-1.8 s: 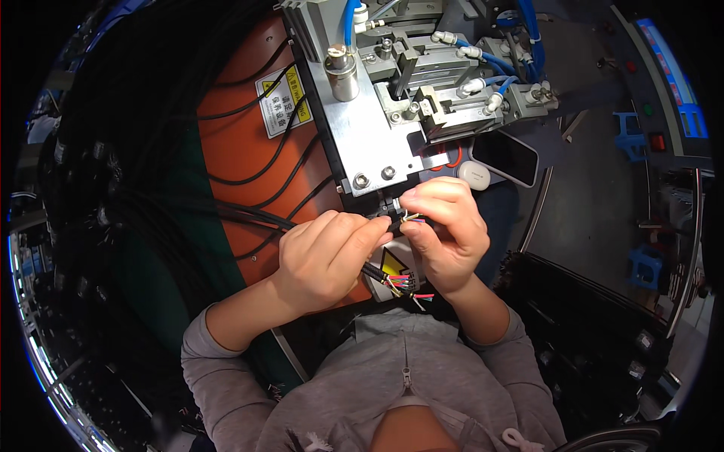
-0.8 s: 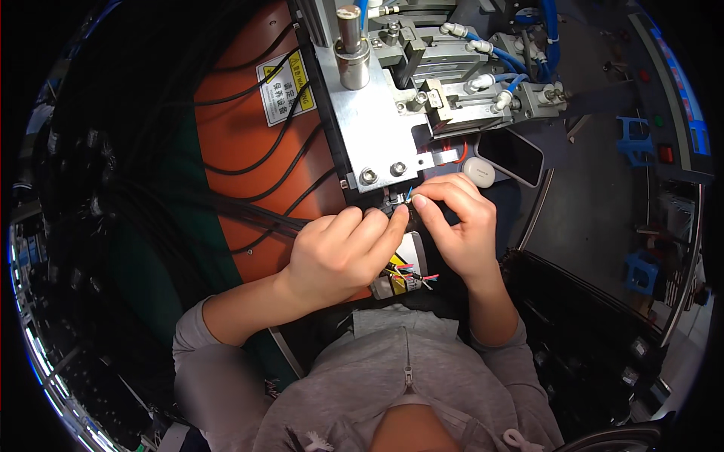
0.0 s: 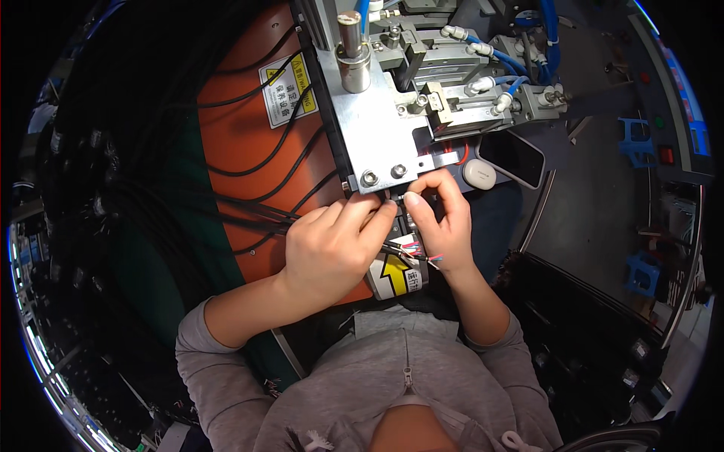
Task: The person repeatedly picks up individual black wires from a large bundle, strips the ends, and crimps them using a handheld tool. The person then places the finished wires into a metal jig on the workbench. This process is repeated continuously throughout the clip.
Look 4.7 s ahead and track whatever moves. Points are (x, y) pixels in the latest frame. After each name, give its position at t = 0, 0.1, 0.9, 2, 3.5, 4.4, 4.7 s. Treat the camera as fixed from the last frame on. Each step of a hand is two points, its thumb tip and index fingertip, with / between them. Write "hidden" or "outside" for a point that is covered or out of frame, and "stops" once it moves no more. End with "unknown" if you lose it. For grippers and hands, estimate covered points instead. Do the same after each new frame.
left hand: (372, 225)/(383, 205) (359, 235)/(372, 211) (387, 231)/(383, 215) (377, 228)/(400, 209) (392, 258)/(399, 228) (372, 235)/(393, 213) (378, 242)/(404, 219)
right hand: (410, 195)/(414, 196) (411, 195)/(416, 194) (403, 227)/(415, 209) (417, 197)/(421, 195) (402, 242)/(416, 233) (417, 218)/(424, 214) (424, 206)/(427, 208)

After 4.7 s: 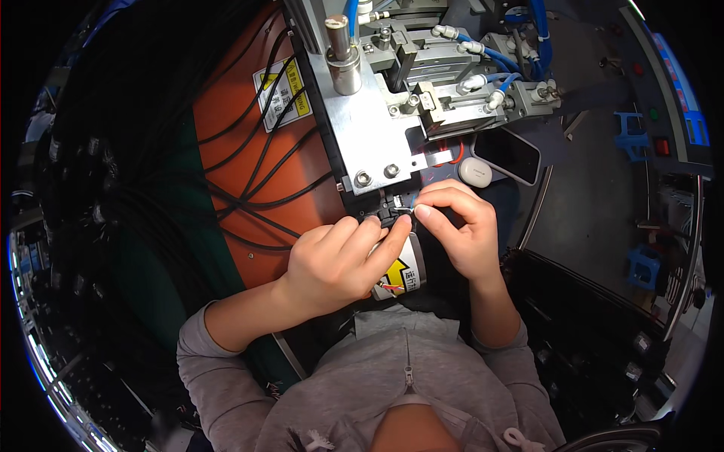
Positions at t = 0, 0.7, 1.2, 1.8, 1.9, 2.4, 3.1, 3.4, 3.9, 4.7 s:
small bunch of black cables: (265, 221) (263, 217) (262, 218) (254, 213) (253, 214) (255, 214) (259, 212) (272, 205) (269, 222) (265, 224)
left hand: (375, 242)/(400, 219) (373, 229)/(388, 206) (352, 230)/(356, 217) (382, 237)/(379, 223) (385, 238)/(376, 224) (374, 229)/(381, 215) (363, 222)/(386, 211) (371, 222)/(398, 217) (370, 227)/(398, 206) (359, 235)/(369, 213)
right hand: (420, 206)/(423, 207) (409, 196)/(406, 198) (409, 215)/(410, 204) (393, 238)/(411, 220) (391, 226)/(402, 213) (391, 214)/(409, 212) (403, 215)/(421, 211) (417, 222)/(420, 216) (413, 205)/(417, 206) (404, 189)/(407, 193)

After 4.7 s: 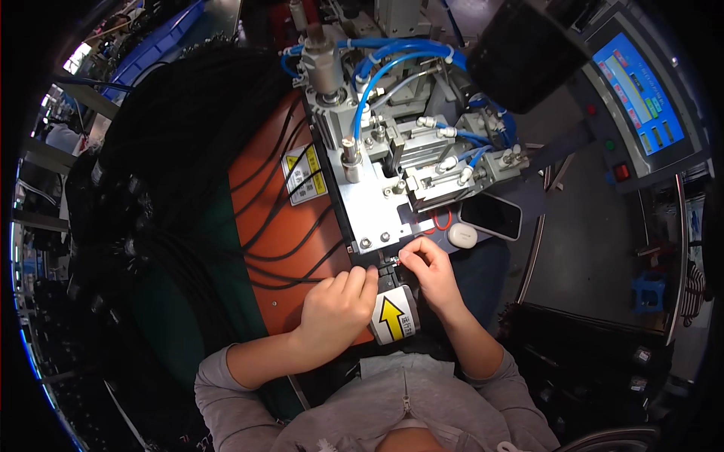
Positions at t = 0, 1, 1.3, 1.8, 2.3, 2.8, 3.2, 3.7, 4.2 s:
thick bunch of black cables: hidden hidden (221, 350) (224, 287) (233, 296) (235, 292) (240, 285) (229, 299) (252, 274)
bunch of black cables with colored ends: hidden outside outside (209, 353) (214, 366) (214, 353) (218, 347) (222, 352) (219, 311)
left hand: (363, 291)/(371, 273) outside (177, 241)/(154, 212) (173, 206)/(176, 206) (199, 241)/(203, 243) (193, 246)/(203, 257) (203, 272)/(208, 277) (183, 264)/(197, 271) (360, 305)/(378, 280)
right hand: (400, 254)/(402, 257) (446, 279)/(452, 280) (344, 327)/(335, 312) (207, 265)/(223, 237) (202, 260)/(211, 253) (203, 250)/(208, 251) (202, 242)/(209, 242) (249, 266)/(230, 278) (454, 291)/(383, 310)

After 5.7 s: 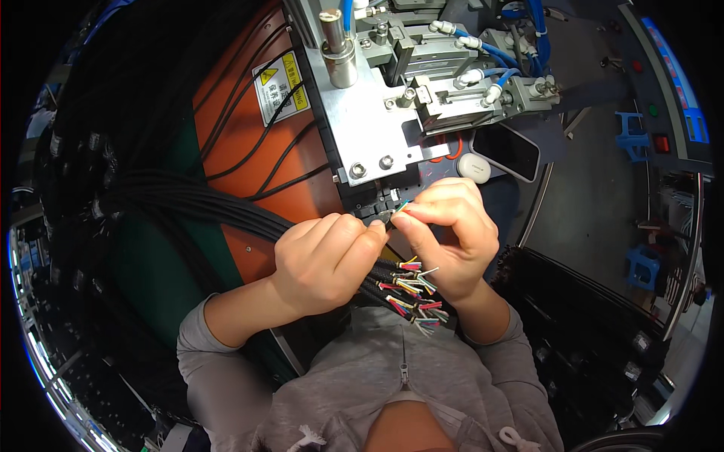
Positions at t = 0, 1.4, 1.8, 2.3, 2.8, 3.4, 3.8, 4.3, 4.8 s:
left hand: (376, 236)/(375, 224) (369, 223)/(384, 197) (355, 222)/(358, 212) (372, 233)/(380, 216) (381, 232)/(370, 215) (378, 238)/(372, 224) (383, 235)/(377, 224) (377, 239)/(396, 213) (364, 224)/(392, 198)
right hand: (393, 217)/(409, 212) (404, 191)/(404, 197) (409, 191)/(416, 182) (394, 246)/(397, 231) (388, 221)/(406, 199) (389, 216)/(406, 209) (393, 218)/(409, 208) (414, 205)/(418, 200) (404, 193)/(411, 194)

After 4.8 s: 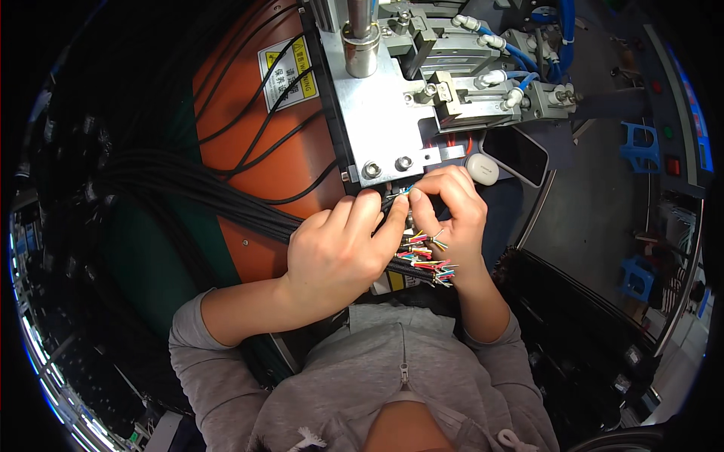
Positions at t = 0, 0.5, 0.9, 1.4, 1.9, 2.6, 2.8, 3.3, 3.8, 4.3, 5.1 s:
thick bunch of black cables: (256, 214) (252, 204) (249, 200) (248, 199) (250, 199) (256, 200) (258, 204) (257, 209) (255, 203) stops
left hand: (369, 221)/(401, 196) (364, 224)/(376, 201) (382, 243)/(404, 218) (389, 232)/(383, 214) (393, 232)/(386, 217) (378, 233)/(397, 210) (376, 228)/(404, 208) (372, 220)/(399, 196) (360, 224)/(372, 204) (384, 241)/(399, 204) (387, 237)/(384, 219)
right hand: (413, 191)/(420, 192) (410, 185)/(418, 186) (420, 227)/(433, 213) (392, 225)/(397, 204) (403, 209)/(417, 197) (426, 216)/(429, 214) (421, 200)/(425, 196) (414, 192)/(421, 193) (414, 186)/(422, 185) (408, 245)/(447, 218) (402, 219)/(416, 207)

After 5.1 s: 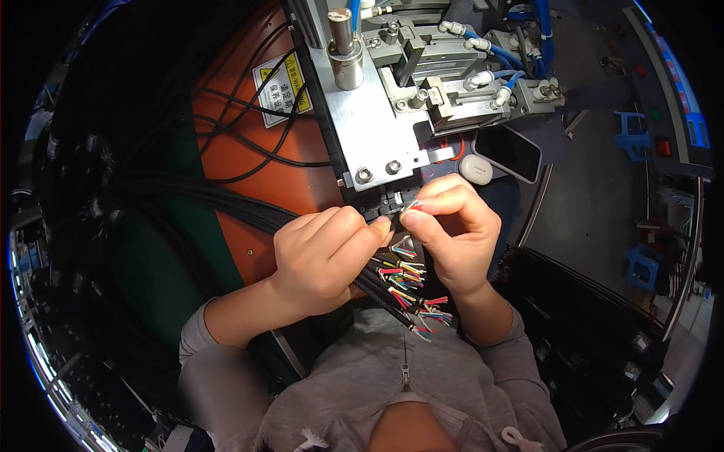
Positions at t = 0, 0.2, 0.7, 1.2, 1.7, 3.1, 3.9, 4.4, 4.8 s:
left hand: (385, 240)/(381, 222) (378, 237)/(379, 223) (377, 230)/(402, 211) (371, 223)/(398, 201) (363, 230)/(371, 211) (377, 233)/(379, 214) (378, 231)/(404, 209) (370, 229)/(394, 205) (368, 221)/(377, 205)
right hand: (398, 222)/(411, 209) (402, 211)/(420, 208) (418, 203)/(421, 197) (410, 195)/(416, 196) (405, 189)/(411, 190) (401, 208)/(419, 207) (415, 197)/(420, 198) (411, 192)/(417, 195) (404, 184)/(410, 189)

